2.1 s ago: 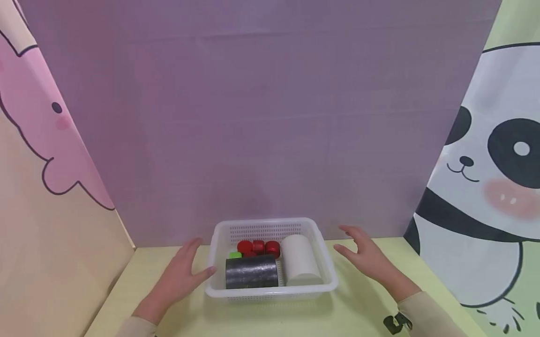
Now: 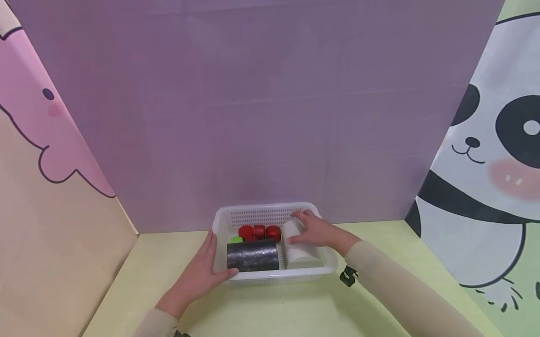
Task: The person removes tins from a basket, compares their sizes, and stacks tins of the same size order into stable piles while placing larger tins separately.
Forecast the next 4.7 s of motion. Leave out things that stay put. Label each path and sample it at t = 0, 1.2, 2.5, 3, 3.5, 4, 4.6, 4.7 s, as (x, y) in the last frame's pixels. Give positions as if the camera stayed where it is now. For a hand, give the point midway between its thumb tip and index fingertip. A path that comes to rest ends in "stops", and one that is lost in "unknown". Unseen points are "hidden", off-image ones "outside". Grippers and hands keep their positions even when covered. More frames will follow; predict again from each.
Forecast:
large white tin: (300, 243) (296, 245) (293, 239) (295, 232) (300, 222) (313, 208) (335, 198) (338, 198)
right hand: (299, 224) (294, 232) (300, 225) (304, 218) (311, 210) (324, 201) (347, 194) (349, 193)

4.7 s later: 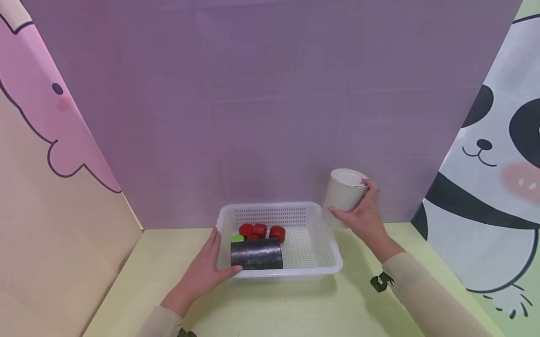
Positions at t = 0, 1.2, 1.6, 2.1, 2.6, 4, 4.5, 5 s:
large white tin: (343, 198) (346, 211) (346, 215) (347, 220) stops
right hand: (355, 194) (355, 207) (354, 210) (356, 216) (360, 218) (364, 208) (349, 209) (330, 214)

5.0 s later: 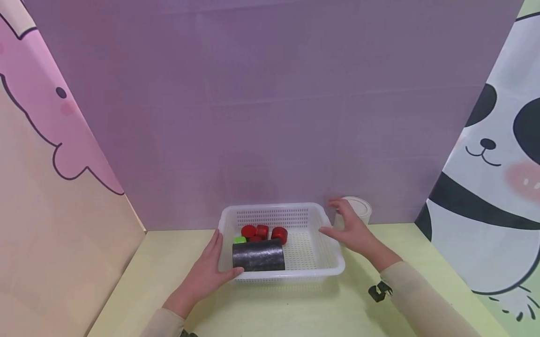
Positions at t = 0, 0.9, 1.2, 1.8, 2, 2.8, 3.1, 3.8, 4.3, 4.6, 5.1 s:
large black tin: (258, 256) (258, 256) (258, 256) (258, 256) (258, 255) (258, 256) (258, 255) (258, 254) (264, 252) (268, 249) (276, 247)
right hand: (332, 216) (299, 232) (291, 239) (283, 248) (282, 251) (284, 253) (284, 253) (282, 248) (285, 243) (288, 238) (293, 232)

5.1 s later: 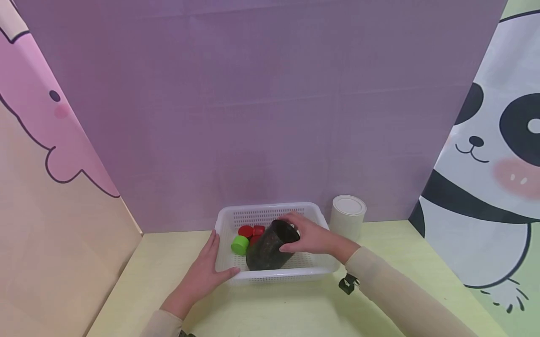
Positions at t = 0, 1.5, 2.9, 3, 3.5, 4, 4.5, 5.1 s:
large black tin: (273, 246) (300, 232) (350, 220) (353, 220) (367, 220) (381, 216) (385, 210) (384, 209)
right hand: (289, 231) (309, 213) (357, 200) (359, 200) (372, 200) (385, 196) (392, 191) (389, 192)

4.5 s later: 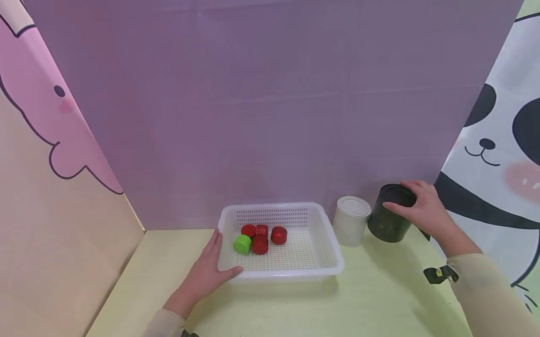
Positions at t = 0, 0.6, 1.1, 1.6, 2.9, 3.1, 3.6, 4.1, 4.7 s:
large black tin: (391, 213) (390, 212) (387, 218) (383, 220) stops
right hand: (399, 193) (395, 194) (391, 200) (388, 202) (389, 203) unknown

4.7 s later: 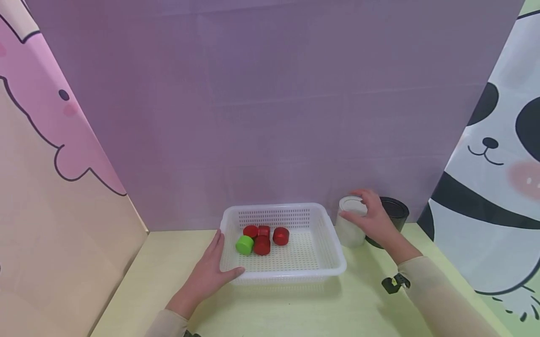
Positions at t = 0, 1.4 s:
right hand: (352, 202) (301, 216)

